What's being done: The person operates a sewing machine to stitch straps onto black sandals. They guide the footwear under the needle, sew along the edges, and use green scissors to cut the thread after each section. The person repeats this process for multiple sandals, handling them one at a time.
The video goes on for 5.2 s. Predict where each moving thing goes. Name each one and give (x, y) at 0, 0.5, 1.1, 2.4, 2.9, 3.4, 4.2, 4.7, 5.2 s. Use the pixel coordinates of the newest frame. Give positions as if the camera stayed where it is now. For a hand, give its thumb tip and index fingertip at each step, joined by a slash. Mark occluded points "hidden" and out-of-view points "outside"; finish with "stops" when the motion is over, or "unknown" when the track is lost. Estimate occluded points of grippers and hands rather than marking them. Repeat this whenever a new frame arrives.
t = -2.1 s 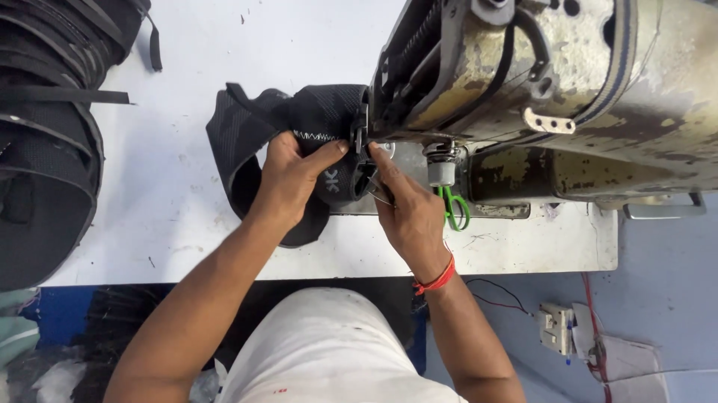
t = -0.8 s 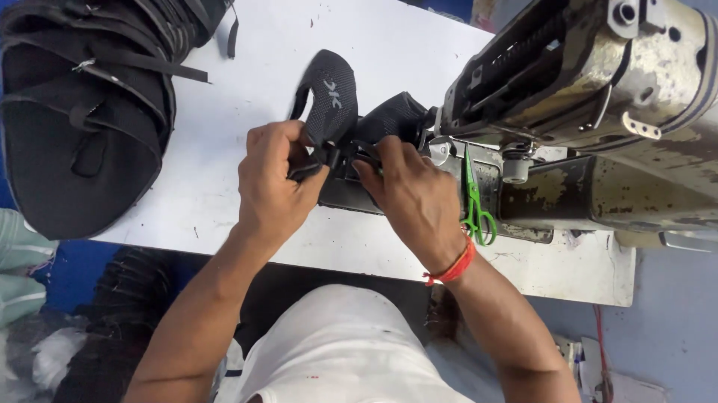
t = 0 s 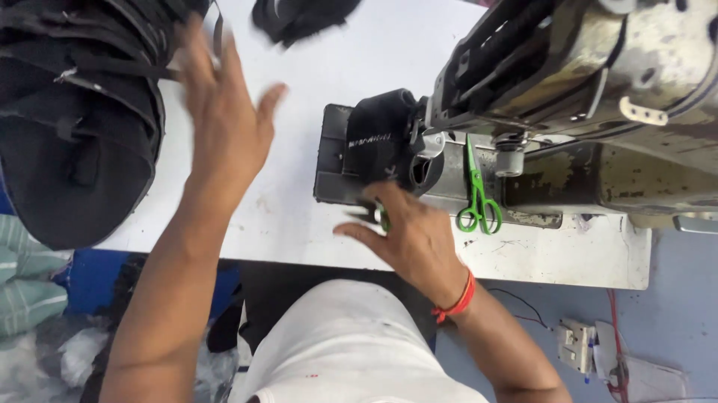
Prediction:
black fabric shoe upper with strap: (387, 140) (376, 151) (387, 137) (424, 137) (400, 150) (433, 204) (430, 195) (421, 192) (419, 194)
small metal thread snips: (370, 214) (411, 200) (423, 194) hidden hidden hidden (446, 257) (449, 243) (448, 243)
left hand: (296, 101)/(253, 66) (371, 183)/(375, 166) (374, 161)/(379, 151) (392, 55)/(394, 55) (406, 136)/(439, 123) (420, 198)/(387, 193) (412, 190)/(415, 165) (405, 174)/(383, 183) (405, 174)/(386, 185)
right hand: (341, 224)/(369, 196) (402, 203)/(421, 156) (428, 187)/(426, 145) unknown

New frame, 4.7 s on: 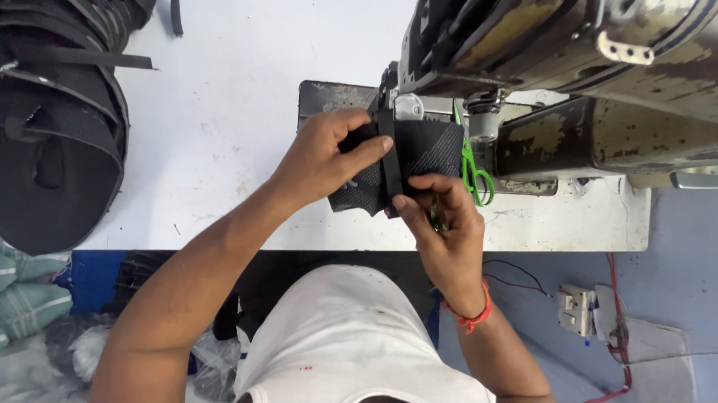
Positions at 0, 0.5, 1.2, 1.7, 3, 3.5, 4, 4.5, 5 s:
black fabric shoe upper with strap: (401, 160) (399, 160) (380, 157) (380, 142) (376, 131) (380, 132) (390, 131) (402, 139) (401, 147)
small metal thread snips: (438, 216) (436, 216) (454, 111) hidden (413, 195) (401, 201) (407, 204) (409, 207) (424, 201)
left hand: (389, 145)/(367, 157) (387, 145)/(370, 159) (372, 133)/(371, 141) (378, 116)/(372, 124) (365, 169)/(352, 122) (371, 163)/(356, 124) (383, 150)/(362, 111) (392, 150)/(370, 112) (398, 159)/(378, 120)
right hand: (402, 203)/(415, 185) (405, 202)/(412, 183) (408, 127)/(422, 108) (412, 114)/(417, 106) (409, 170)/(388, 151) (396, 178)/(382, 161) (403, 180)/(392, 158) (419, 195)/(398, 172) (442, 175)/(432, 146)

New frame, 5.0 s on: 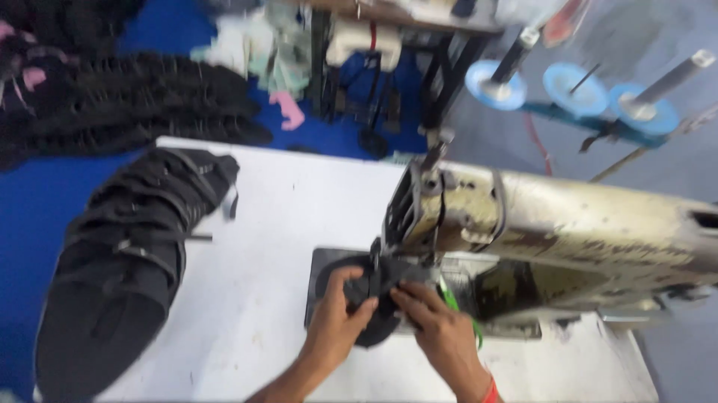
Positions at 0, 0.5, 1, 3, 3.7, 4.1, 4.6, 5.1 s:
black fabric shoe upper with strap: (372, 291) (361, 286) (361, 296) (362, 291) (365, 271) (362, 275) (359, 278) (358, 267)
small metal thread snips: (392, 333) (402, 328) hidden hidden (409, 304) (387, 318) (386, 312) (412, 288)
left hand: (371, 300)/(357, 272) (360, 295)/(346, 269) (360, 312)/(348, 287) (363, 302)/(368, 287) (363, 290)/(355, 273) (361, 297)/(353, 277) (360, 285)/(352, 265) (365, 271)/(352, 250)
right hand: (404, 312)/(393, 290) (389, 306)/(379, 287) (391, 326)/(384, 302) unknown

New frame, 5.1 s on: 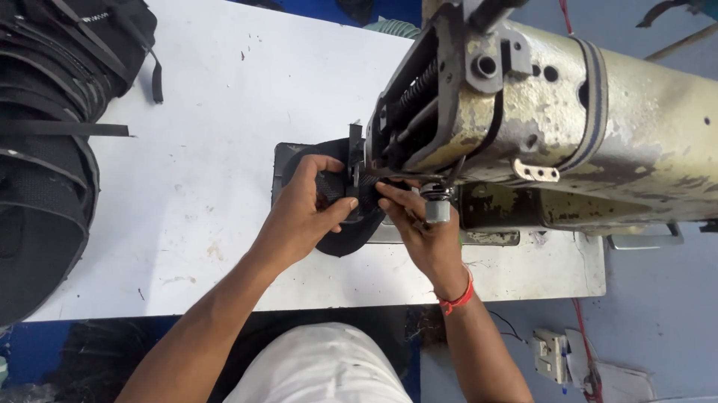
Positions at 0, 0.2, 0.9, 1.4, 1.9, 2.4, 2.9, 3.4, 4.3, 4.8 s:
black fabric shoe upper with strap: (346, 193) (349, 192) (355, 209) (348, 217) (339, 191) (335, 185) (333, 183) (335, 192) (327, 185) (320, 165)
small metal thread snips: (413, 221) (412, 217) (417, 211) (405, 225) (395, 238) (381, 226) (379, 227) (385, 233) (373, 255) (390, 227)
left hand: (355, 199)/(338, 169) (356, 196)/(338, 166) (359, 198)/(343, 162) (341, 170)/(334, 156) (351, 197)/(349, 177) (345, 192)/(341, 172) (343, 190)/(343, 176) (324, 166)/(331, 156) (328, 214)/(330, 205) (329, 188)/(332, 182)
right hand: (383, 203)/(382, 186) (384, 200)/(383, 183) (387, 195)/(386, 177) (412, 201)/(403, 206) (395, 229)/(383, 191) (388, 227)/(375, 183) (379, 228)/(373, 182) (381, 231)/(377, 191) (366, 232)/(351, 207) (391, 209)/(368, 186)

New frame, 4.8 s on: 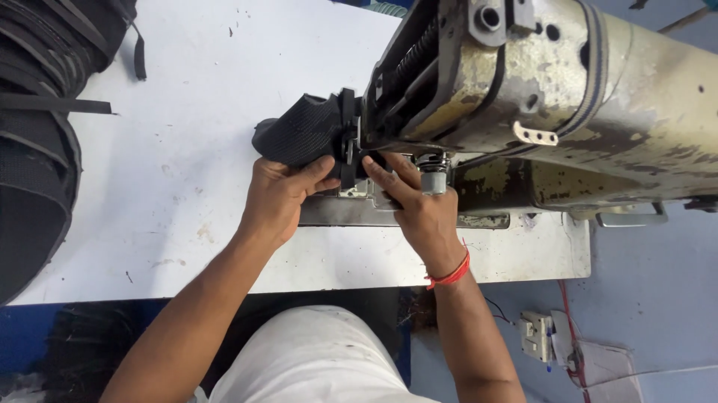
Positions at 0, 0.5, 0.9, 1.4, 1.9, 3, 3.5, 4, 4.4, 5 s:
black fabric shoe upper with strap: (320, 137) (309, 98) stops
black fabric shoe upper with strap: (27, 222) (27, 222) outside (161, 279) (306, 256) (355, 223) (352, 194) (351, 187) (364, 186) (344, 179)
small metal thread snips: (389, 201) (418, 228) (433, 241) hidden hidden (417, 198) (401, 219) (383, 241) (368, 261) (402, 266)
left hand: (328, 161)/(332, 155) (292, 166)/(284, 177) (51, 172)/(58, 204) (174, 289)/(164, 301) (320, 299)/(309, 291) (362, 235)/(338, 208) (356, 196)/(337, 188) (356, 186)/(339, 169) (353, 189)/(330, 156) (350, 213)/(342, 170)
right hand: (391, 184)/(369, 158) (412, 191)/(406, 172) (409, 238)/(408, 225) (353, 279)/(349, 251) (335, 292)/(348, 274) (376, 219)/(404, 188) (371, 179)/(379, 155) (382, 168)/(391, 153) (360, 235)/(350, 210) (373, 232)/(370, 219)

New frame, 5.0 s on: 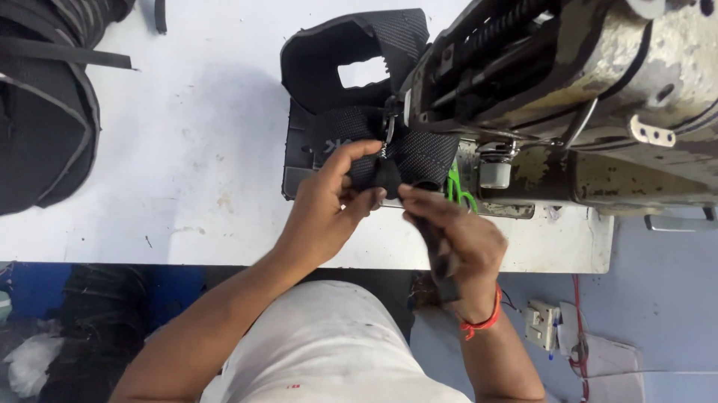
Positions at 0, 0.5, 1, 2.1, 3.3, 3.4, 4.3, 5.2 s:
black fabric shoe upper with strap: (384, 157) (388, 155) (389, 153) (384, 162) (377, 176) (380, 179) (371, 139) (379, 155)
small metal thread snips: (442, 257) (402, 280) (396, 277) (440, 167) hidden hidden (419, 190) (433, 196)
left hand: (386, 193)/(381, 145) (376, 190)/(384, 146) (376, 189)/(383, 145) (389, 142)/(373, 113) (398, 145)/(382, 107) (396, 144)/(381, 106) (380, 144)/(373, 127) (320, 34)/(298, 60)
right hand: (411, 217)/(411, 204) (388, 244)/(386, 221) (391, 235)/(386, 220) (428, 154)/(433, 134) (442, 131)/(436, 131) (446, 139)/(437, 150) (417, 183)/(412, 141) (421, 192)/(416, 144)

